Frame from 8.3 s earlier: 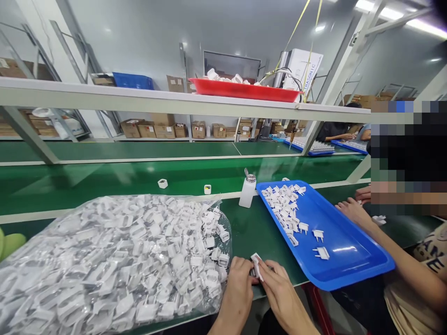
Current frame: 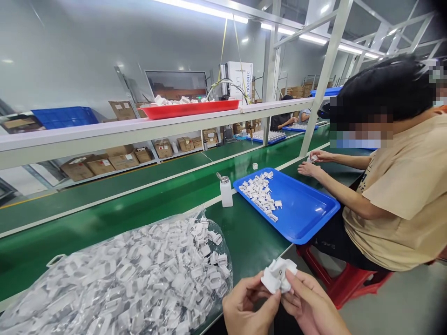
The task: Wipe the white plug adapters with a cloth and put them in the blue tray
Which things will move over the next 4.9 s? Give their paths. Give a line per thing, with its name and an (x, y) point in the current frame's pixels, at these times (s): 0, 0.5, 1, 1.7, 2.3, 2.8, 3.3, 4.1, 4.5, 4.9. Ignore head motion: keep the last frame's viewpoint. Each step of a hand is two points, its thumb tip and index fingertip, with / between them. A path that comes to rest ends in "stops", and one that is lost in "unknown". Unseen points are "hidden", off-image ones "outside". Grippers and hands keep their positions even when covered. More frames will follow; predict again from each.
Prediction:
white folded cloth: (285, 270) (335, 260) (320, 277) (258, 249) (266, 242) (253, 230) (251, 228) (253, 226) (254, 228) (254, 230)
white dispenser bottle with metal cap: (226, 193) (226, 193) (226, 193) (226, 193) (226, 193) (226, 193) (226, 189) (236, 211) (235, 216) (238, 217)
white plug adapter: (271, 280) (286, 206) (296, 201) (296, 201) (296, 201) hidden hidden hidden hidden hidden
left hand: (281, 289)/(267, 276) (286, 213)/(287, 205) (306, 238)/(317, 258) (262, 252)/(260, 252) unknown
right hand: (288, 267)/(285, 283) (347, 261)/(344, 270) (325, 274)/(310, 252) (268, 258)/(263, 249) (272, 240)/(271, 235) (254, 226)/(252, 224) (253, 223)/(248, 223) (256, 218)/(252, 218) stops

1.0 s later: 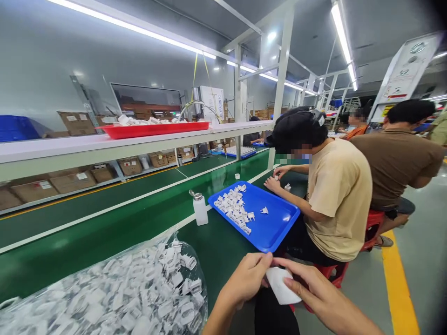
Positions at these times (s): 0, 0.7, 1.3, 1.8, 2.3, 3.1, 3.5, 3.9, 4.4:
white folded cloth: (282, 285) (229, 268) (239, 260) (227, 249) (225, 247) (227, 244) (228, 247) stops
white dispenser bottle with metal cap: (200, 210) (200, 210) (200, 210) (200, 210) (200, 209) (210, 231) (209, 237) stops
left hand: (269, 249)/(280, 266) (233, 271)/(231, 271) unknown
right hand: (285, 281)/(275, 262) (237, 276)/(234, 268) (243, 256)/(244, 251) (228, 244)/(226, 242) (226, 241)/(222, 242) (230, 235)/(226, 236) stops

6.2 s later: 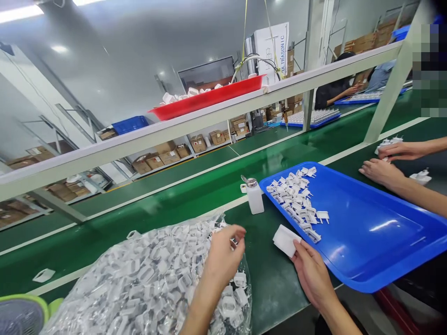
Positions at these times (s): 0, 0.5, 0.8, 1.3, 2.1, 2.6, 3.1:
white folded cloth: (286, 240) (286, 240) (285, 245) (292, 258) (277, 287) (285, 302) (309, 313)
white plug adapter: hidden (249, 253) (267, 272) (272, 280) (276, 293) (277, 292) (294, 330)
left hand: (241, 237)/(248, 231) (250, 267)/(257, 260) (264, 290)/(272, 274) (269, 289)/(274, 272) (268, 303)/(280, 298) (267, 299)/(279, 286) outside/(292, 319)
right hand: (294, 239)/(289, 233) (294, 237)/(288, 232) (292, 241)/(285, 234) (295, 268)/(288, 251) (287, 303)/(272, 279) (300, 321)/(284, 294) outside/(297, 312)

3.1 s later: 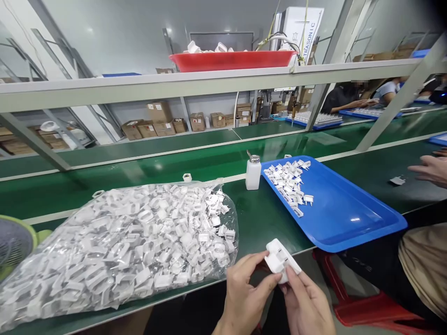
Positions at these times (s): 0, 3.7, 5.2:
white folded cloth: (285, 257) hidden (304, 267)
white plug adapter: (275, 262) (261, 256) (267, 273)
left hand: (278, 275)/(274, 256) (263, 268)/(267, 279) (262, 272)/(278, 288)

